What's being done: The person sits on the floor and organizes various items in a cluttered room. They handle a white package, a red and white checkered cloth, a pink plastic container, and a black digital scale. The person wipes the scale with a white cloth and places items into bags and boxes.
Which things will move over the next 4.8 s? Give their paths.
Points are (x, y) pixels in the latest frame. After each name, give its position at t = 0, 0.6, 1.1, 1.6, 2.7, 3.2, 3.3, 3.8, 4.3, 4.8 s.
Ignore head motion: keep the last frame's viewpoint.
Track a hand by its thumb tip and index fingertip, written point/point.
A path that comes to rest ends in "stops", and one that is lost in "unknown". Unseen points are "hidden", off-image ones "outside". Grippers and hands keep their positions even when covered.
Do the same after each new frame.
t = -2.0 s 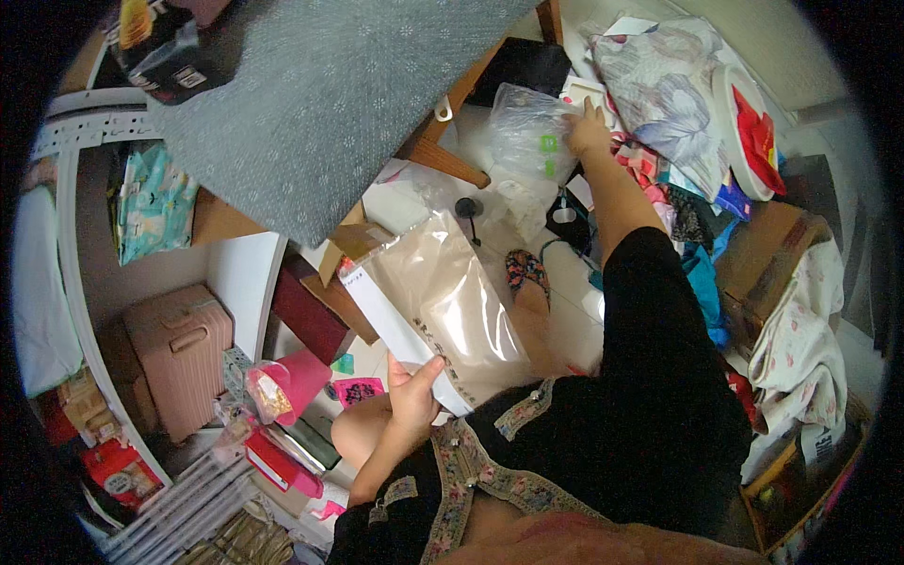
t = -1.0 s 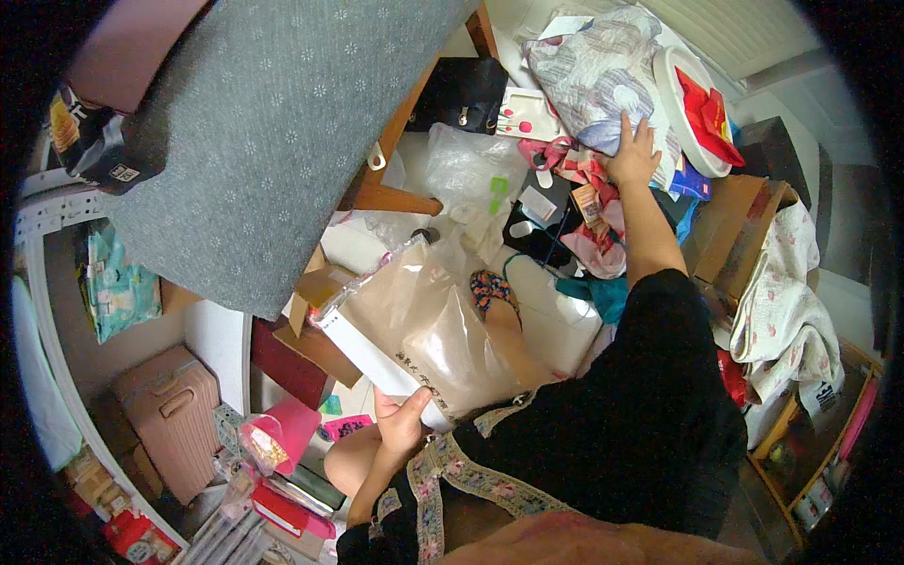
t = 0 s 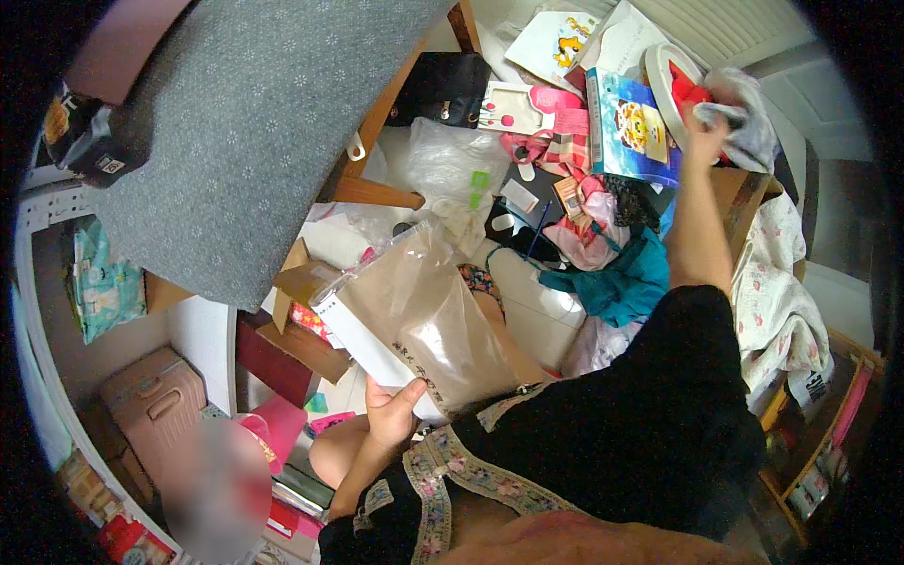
beige and white package in clear plastic: (412, 322) (409, 326) (411, 324) (408, 326) (408, 334) (410, 326) (409, 326) (413, 336) (339, 351) (323, 340)
blue cartoon box: (633, 127) (662, 73) (706, 115) (675, 74) (639, 110) stops
red and white checkered apron: (571, 167) (571, 167) (571, 167) (571, 167) (561, 184) (570, 199) (570, 201) (642, 265) (725, 304) (619, 345)
left hand: (423, 386)/(394, 352) (420, 391)/(394, 358) (421, 391)/(394, 355) (421, 393)/(396, 355) (425, 398)/(414, 373) (426, 399)/(407, 362) (426, 398)/(405, 362) (410, 383)/(383, 349) (320, 354)/(307, 339) (312, 333)/(302, 332)
right hand: (684, 107)/(711, 112) (660, 98)/(666, 76) (731, 114)/(739, 97) (664, 93)/(661, 84) (554, 190)/(548, 181) (558, 227)/(553, 217) (561, 216)/(559, 206) (673, 143)/(667, 134) (780, 68)/(761, 46) (740, 86)/(727, 53)

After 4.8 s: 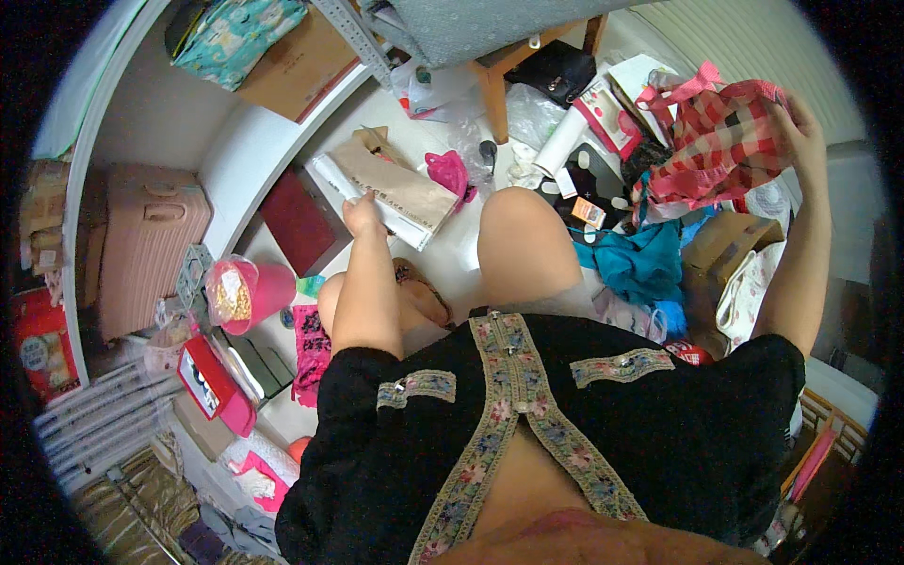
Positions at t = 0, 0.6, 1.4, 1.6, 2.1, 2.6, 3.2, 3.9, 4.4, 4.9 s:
beige and white package in clear plastic: (384, 195) (403, 295) stops
red and white checkered apron: (718, 141) (734, 140) (658, 19) (641, 14) (621, 7) (484, 97) (559, 73) (505, 93) (474, 107) (443, 103)
left hand: (371, 191)/(359, 189) (564, 125)/(521, 31) outside unknown
right hand: (772, 102)/(769, 88) (747, 31)/(768, 39) unknown

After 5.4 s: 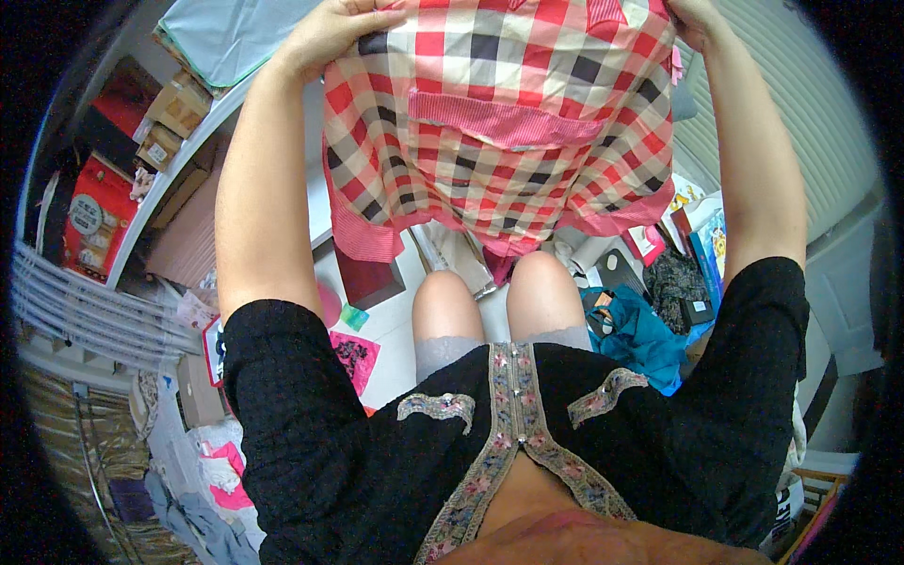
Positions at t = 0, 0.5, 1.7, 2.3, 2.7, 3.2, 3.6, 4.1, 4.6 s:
red and white checkered apron: (501, 124) (507, 128) (527, 136) (526, 179) (535, 148) (528, 125) (524, 144) (494, 168) (363, 272)
left hand: (400, 12)/(404, 15) (402, 26)/(408, 21) (382, 80)/(375, 92) (397, 128)/(401, 113) (391, 79)/(389, 82) (377, 59)/(393, 67) (406, 62)/(425, 69) (501, 194)/(442, 118) (313, 299)/(326, 268)
right hand: outside (610, 94)/(593, 79) (672, 104)/(667, 105) (677, 138)/(662, 111) (663, 91)/(661, 94) (673, 66)/(664, 72) (659, 61)/(645, 63) (501, 125)/(497, 104) (394, 260)/(382, 244)

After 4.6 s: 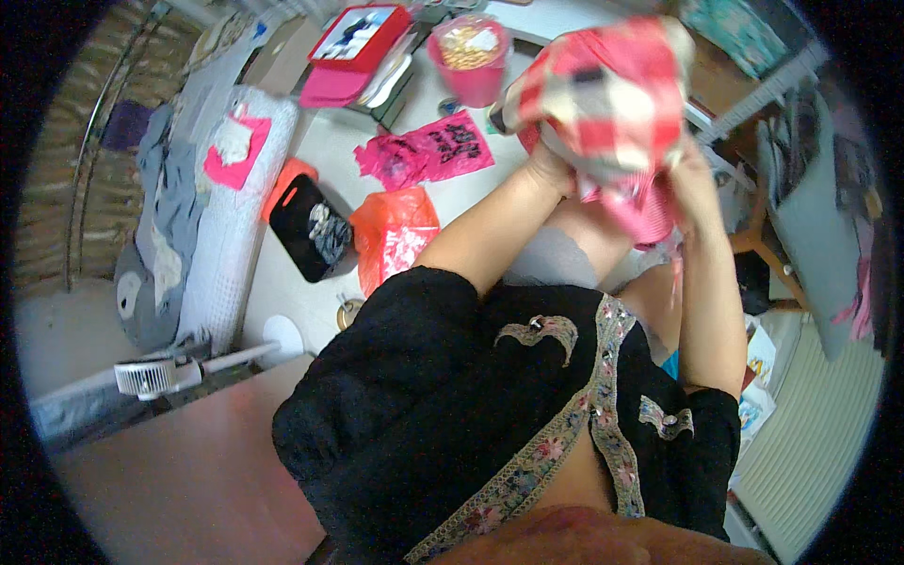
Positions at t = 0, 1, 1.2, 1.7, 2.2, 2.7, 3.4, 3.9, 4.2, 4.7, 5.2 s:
red and white checkered apron: (607, 113) (276, 215) (286, 224) (309, 218) stops
orange plastic bag: (393, 226) (393, 226) (393, 226) (391, 226) (393, 228) (405, 231) (382, 173) (461, 148) (492, 129) (485, 94) (504, 104)
red printed snack bag: (405, 251) (405, 251) (405, 251) (425, 253) (433, 250) (499, 190) stops
left hand: (563, 79)/(604, 75) (243, 219)/(250, 207) (262, 235)/(256, 240) (429, 257)/(398, 244) (419, 241)/(408, 249) (414, 253)/(414, 266) (388, 152)/(400, 150) (436, 109)/(437, 122) (483, 147)/(478, 143) (466, 122)/(459, 97) (501, 155)/(489, 134)
right hand: (657, 146)/(656, 122) (526, 206)/(524, 186) (524, 207)/(520, 188) (538, 209)/(535, 194) (540, 217)/(540, 203) (538, 221)/(540, 207) (509, 213)/(512, 190) (521, 120)/(517, 133) (549, 89)/(540, 102) (553, 77)/(547, 89) (577, 93)/(568, 97)

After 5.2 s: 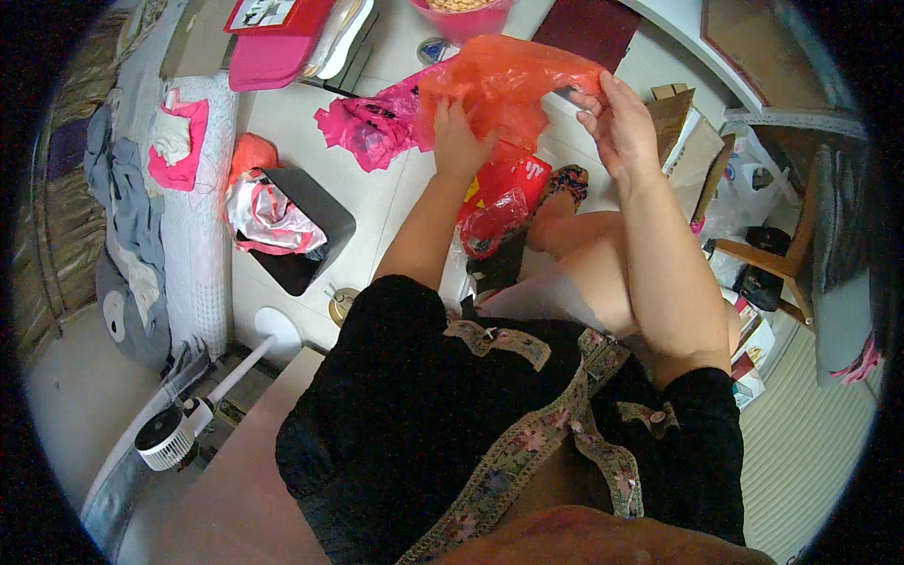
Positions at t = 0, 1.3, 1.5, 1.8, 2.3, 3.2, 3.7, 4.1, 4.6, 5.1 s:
orange plastic bag: (501, 88) (524, 107) (545, 120) (527, 152) (547, 159) (561, 112) stops
pink hot water bag: hidden hidden (497, 115) (436, 53) (439, 39) (631, 171) (629, 169) (661, 171) (680, 166) (718, 186)
left hand: (491, 128)/(475, 101) (493, 139)/(493, 134) (490, 141)/(492, 135) (400, 66)/(405, 39) (342, 48)/(378, 11) (550, 132)/(606, 84) (582, 114)/(639, 107) (655, 111)/(670, 116) (692, 145)/(684, 116) (733, 187)/(720, 123)
right hand: (606, 74)/(592, 75) (603, 72)/(594, 70) (618, 83)/(613, 84) (609, 113)/(610, 115) (635, 129)/(643, 132) (633, 281)/(646, 239) (683, 238)/(663, 177) (674, 205)/(674, 166) (706, 193)/(695, 165) (727, 217)/(728, 193)

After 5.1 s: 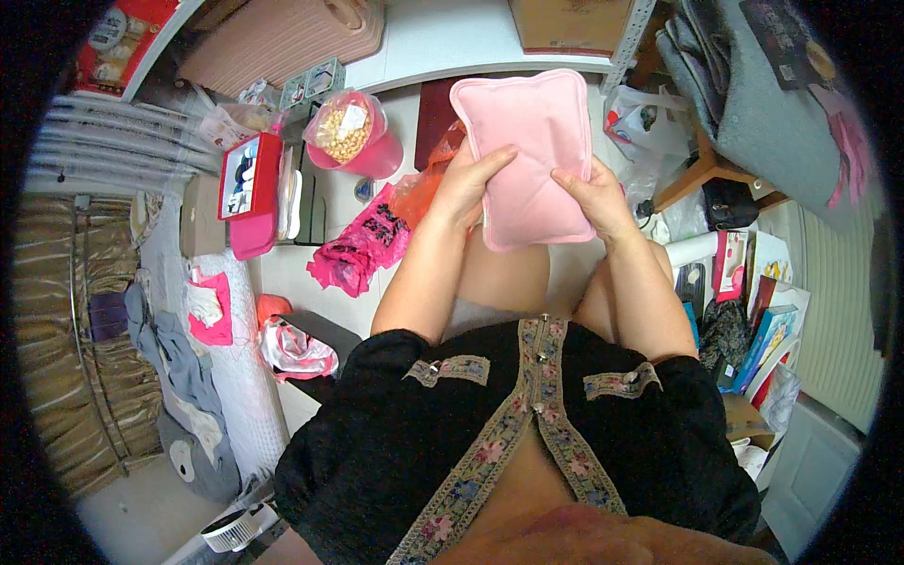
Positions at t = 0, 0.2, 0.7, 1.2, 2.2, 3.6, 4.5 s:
pink hot water bag: (527, 158) (545, 122) (571, 162) (584, 197) (564, 207) (577, 179) (551, 179)
pink bucket with bag of peanuts: (352, 134) (352, 134) (352, 134) (352, 134) (352, 134) (360, 142) (381, 202)
left hand: (515, 150)/(499, 118) (536, 175)/(503, 116) (505, 163)/(529, 141) (532, 169)/(553, 156) (542, 183)/(542, 164) (362, 176)/(366, 171) (375, 204)/(341, 195)
right hand: (557, 171)/(554, 155) (573, 183)/(568, 157) (543, 257)/(526, 220) (606, 214)/(617, 181) (592, 226)/(578, 197) (598, 180)/(594, 183) (573, 172)/(570, 170)

